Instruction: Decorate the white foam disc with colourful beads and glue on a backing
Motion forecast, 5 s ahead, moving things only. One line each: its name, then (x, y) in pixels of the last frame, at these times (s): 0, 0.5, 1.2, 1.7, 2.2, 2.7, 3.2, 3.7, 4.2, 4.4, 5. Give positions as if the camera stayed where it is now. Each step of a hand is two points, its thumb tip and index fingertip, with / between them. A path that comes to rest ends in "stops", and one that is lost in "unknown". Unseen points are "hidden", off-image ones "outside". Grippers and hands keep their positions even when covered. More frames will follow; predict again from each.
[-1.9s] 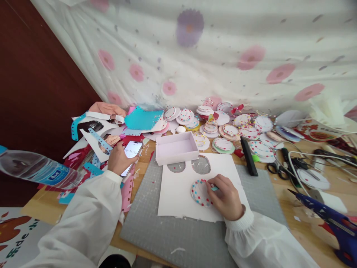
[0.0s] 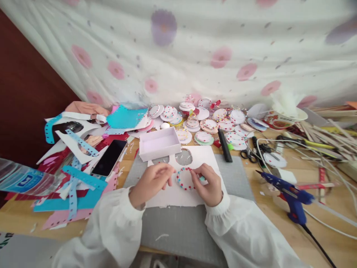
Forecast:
shallow pale pink bead box: (160, 144) (160, 144) (160, 144) (160, 144) (159, 146) (158, 149) stops
teal tweezers: (201, 179) (199, 176) (194, 181) (200, 177) (227, 169) (184, 144) (181, 155) (180, 151) (182, 148) (184, 153) (170, 154)
left hand: (174, 168)/(174, 176) (183, 170)/(180, 178) (182, 170)/(179, 179) unknown
right hand: (193, 173)/(193, 178) (191, 171)/(190, 176) (189, 171)/(189, 176) (193, 171)/(192, 166) (236, 157)/(220, 162) (177, 145)/(179, 144) (180, 154)/(176, 156) (175, 152)/(176, 153) (174, 148)/(179, 151) (177, 150)/(183, 157) (168, 155)/(165, 157)

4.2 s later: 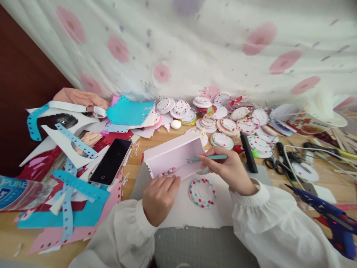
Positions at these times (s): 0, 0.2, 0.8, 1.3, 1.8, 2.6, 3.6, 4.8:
shallow pale pink bead box: (174, 157) (175, 157) (174, 158) (174, 158) (174, 156) (172, 148) stops
teal tweezers: (209, 158) (210, 164) (190, 164) (188, 169) (195, 165) (244, 181) (225, 181) (227, 181)
left hand: (176, 180)/(180, 179) (175, 179)/(180, 179) (176, 181)/(180, 180) (176, 181)/(181, 180) (176, 181)/(180, 179) (171, 165)/(176, 157) (198, 179)/(201, 175) (197, 175)/(198, 176)
right hand: (199, 158)/(203, 161) (201, 160)/(208, 168) (188, 165)/(185, 167) (186, 168)/(181, 170) (190, 164)/(187, 165) (241, 179)/(236, 174) (222, 180)/(220, 178) (223, 181)/(222, 179)

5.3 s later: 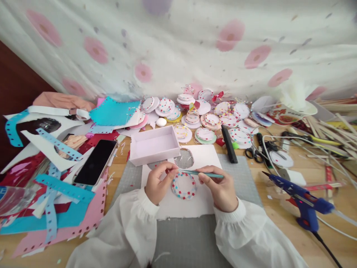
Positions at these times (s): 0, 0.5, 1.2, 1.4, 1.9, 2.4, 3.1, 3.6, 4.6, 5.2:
teal tweezers: (201, 173) (201, 173) (187, 204) (183, 212) (163, 191) (161, 194) (165, 189) (164, 190) (164, 189) (160, 196)
blue hot glue gun: (302, 199) (302, 199) (302, 199) (302, 199) (315, 193) (332, 184) (222, 176) (221, 176) (222, 176) (300, 202)
left hand: (176, 170)/(178, 171) (177, 172)/(179, 172) (189, 190)/(196, 203) (179, 190)/(185, 208) (174, 170)/(171, 185) (177, 173)/(170, 188) (177, 180)/(168, 195) (178, 182)/(169, 197) (177, 182)/(168, 197) (176, 176)/(173, 192)
right hand: (198, 174)/(198, 171) (199, 173)/(198, 171) (197, 213)/(188, 210) (207, 228)/(196, 221) unknown

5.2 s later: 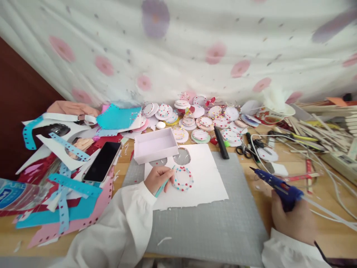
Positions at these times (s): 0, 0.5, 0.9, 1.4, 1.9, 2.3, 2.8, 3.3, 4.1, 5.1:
teal tweezers: (162, 187) (171, 192) (188, 197) (208, 184) (203, 173) stops
left hand: (175, 169)/(173, 184) (177, 169)/(179, 186) (192, 172)/(187, 192) (177, 162)/(177, 181) (175, 174)/(175, 182) (179, 178)/(179, 184) stops
right hand: (269, 191)/(287, 205) (280, 215)/(289, 218) (191, 193)/(189, 199) (200, 175)/(208, 185) (197, 168)/(203, 173) stops

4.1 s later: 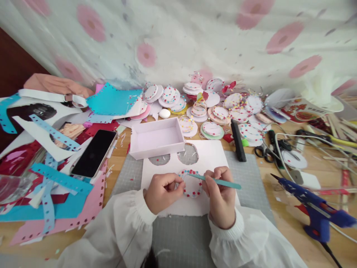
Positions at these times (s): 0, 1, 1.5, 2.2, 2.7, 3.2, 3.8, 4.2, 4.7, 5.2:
teal tweezers: (215, 181) (214, 181) (227, 178) (211, 171) (208, 175) (212, 175) (213, 173) (217, 170) stops
left hand: (183, 185)/(183, 190) (183, 184)/(182, 189) (180, 180)/(178, 187) (181, 179)/(179, 184) (177, 174)/(174, 184) (179, 177)/(174, 189) (178, 175)/(175, 185) (187, 197)/(182, 169) (189, 192)/(186, 169) (187, 188)/(186, 167)
right hand: (208, 175)/(216, 181) (207, 175)/(215, 181) (222, 172)/(229, 177) (195, 177)/(198, 176) (192, 183)/(198, 183) (195, 179)/(202, 181) (196, 177)/(200, 175) (201, 178)/(209, 171) (201, 182)/(208, 175) (201, 180)/(208, 175)

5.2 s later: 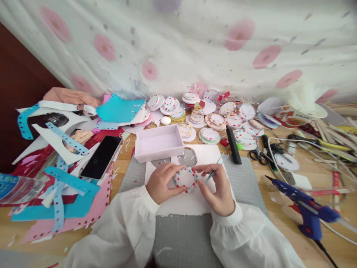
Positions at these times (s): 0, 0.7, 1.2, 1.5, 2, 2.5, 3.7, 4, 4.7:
shallow pale pink bead box: (159, 143) (159, 143) (158, 144) (159, 148) (162, 152) (161, 153) (161, 152) stops
teal tweezers: (214, 170) (214, 171) (231, 163) (247, 151) (187, 152) (176, 158) (186, 154) (214, 162) (205, 175)
left hand: (187, 188)/(186, 168) (187, 187)/(187, 170) (165, 160)/(163, 150) (175, 173)/(169, 162) (180, 183)/(174, 168) (180, 183)/(175, 169) (180, 184)/(175, 166) (179, 181)/(172, 155) (179, 176)/(183, 176)
right hand: (199, 180)/(205, 174) (200, 180)/(206, 172) (241, 159)/(225, 153) (235, 144)/(231, 142) (179, 155)/(180, 151) (172, 159)/(171, 160) (180, 155)/(185, 156) (207, 160)/(217, 163) (201, 174)/(210, 177)

